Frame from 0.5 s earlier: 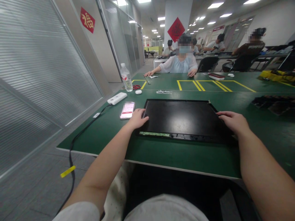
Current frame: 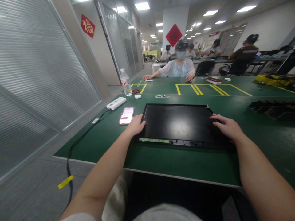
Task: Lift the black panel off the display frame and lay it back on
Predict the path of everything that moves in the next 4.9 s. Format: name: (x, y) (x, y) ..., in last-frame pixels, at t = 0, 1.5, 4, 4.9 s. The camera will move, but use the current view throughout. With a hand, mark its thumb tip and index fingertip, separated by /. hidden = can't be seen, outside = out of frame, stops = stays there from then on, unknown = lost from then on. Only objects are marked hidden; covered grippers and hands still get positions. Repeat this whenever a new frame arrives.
thin black panel: (180, 122) (177, 119) (182, 114) (189, 112)
left hand: (144, 121)/(143, 115) (142, 116)/(143, 112) (147, 115)/(148, 106) (141, 111)/(143, 108)
right hand: (213, 123)/(209, 118) (214, 124)/(211, 122) (219, 119)/(219, 118) (239, 113)/(229, 107)

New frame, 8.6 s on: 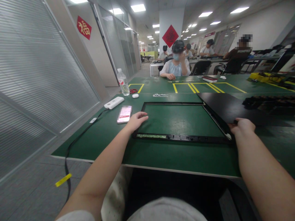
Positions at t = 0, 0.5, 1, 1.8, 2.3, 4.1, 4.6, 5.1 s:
thin black panel: (233, 108) (230, 105) (227, 102) (190, 102) (186, 106) (177, 114) stops
left hand: (149, 118)/(147, 115) (148, 118)/(147, 116) (147, 117)/(146, 114) (136, 106)/(139, 108) (137, 108)/(139, 107) (141, 112)/(142, 104) (143, 113)/(145, 106) (145, 114)/(146, 108)

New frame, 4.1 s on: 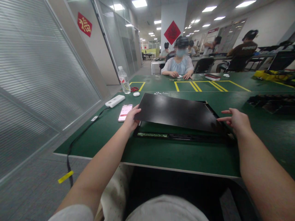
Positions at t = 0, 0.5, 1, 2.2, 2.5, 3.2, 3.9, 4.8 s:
left hand: (142, 110)/(143, 102) (144, 112)/(145, 105) (146, 113)/(147, 106) (145, 113)/(143, 108) (145, 114)/(143, 108) (145, 114)/(144, 109) (146, 114)/(144, 109) (147, 121)/(144, 117)

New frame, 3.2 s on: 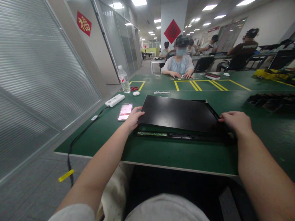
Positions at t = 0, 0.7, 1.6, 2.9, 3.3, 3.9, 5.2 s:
left hand: (145, 113)/(144, 108) (146, 113)/(144, 108) (147, 120)/(144, 116) (146, 121)/(143, 117) (146, 121)/(144, 117) (145, 120)/(144, 114) (142, 117)/(142, 113)

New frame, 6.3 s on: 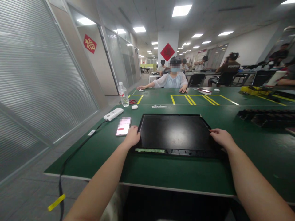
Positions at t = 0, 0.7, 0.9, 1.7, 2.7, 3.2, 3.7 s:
left hand: (138, 132)/(139, 129) (138, 132)/(139, 130) (138, 132)/(139, 130) (138, 132)/(139, 130) (139, 126)/(139, 121) (144, 125)/(137, 121) (143, 128)/(145, 123)

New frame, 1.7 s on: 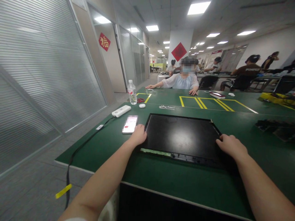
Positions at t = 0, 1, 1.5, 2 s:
left hand: (144, 131)/(145, 129) (146, 125)/(146, 121) (151, 125)/(143, 120) (149, 129)/(152, 123)

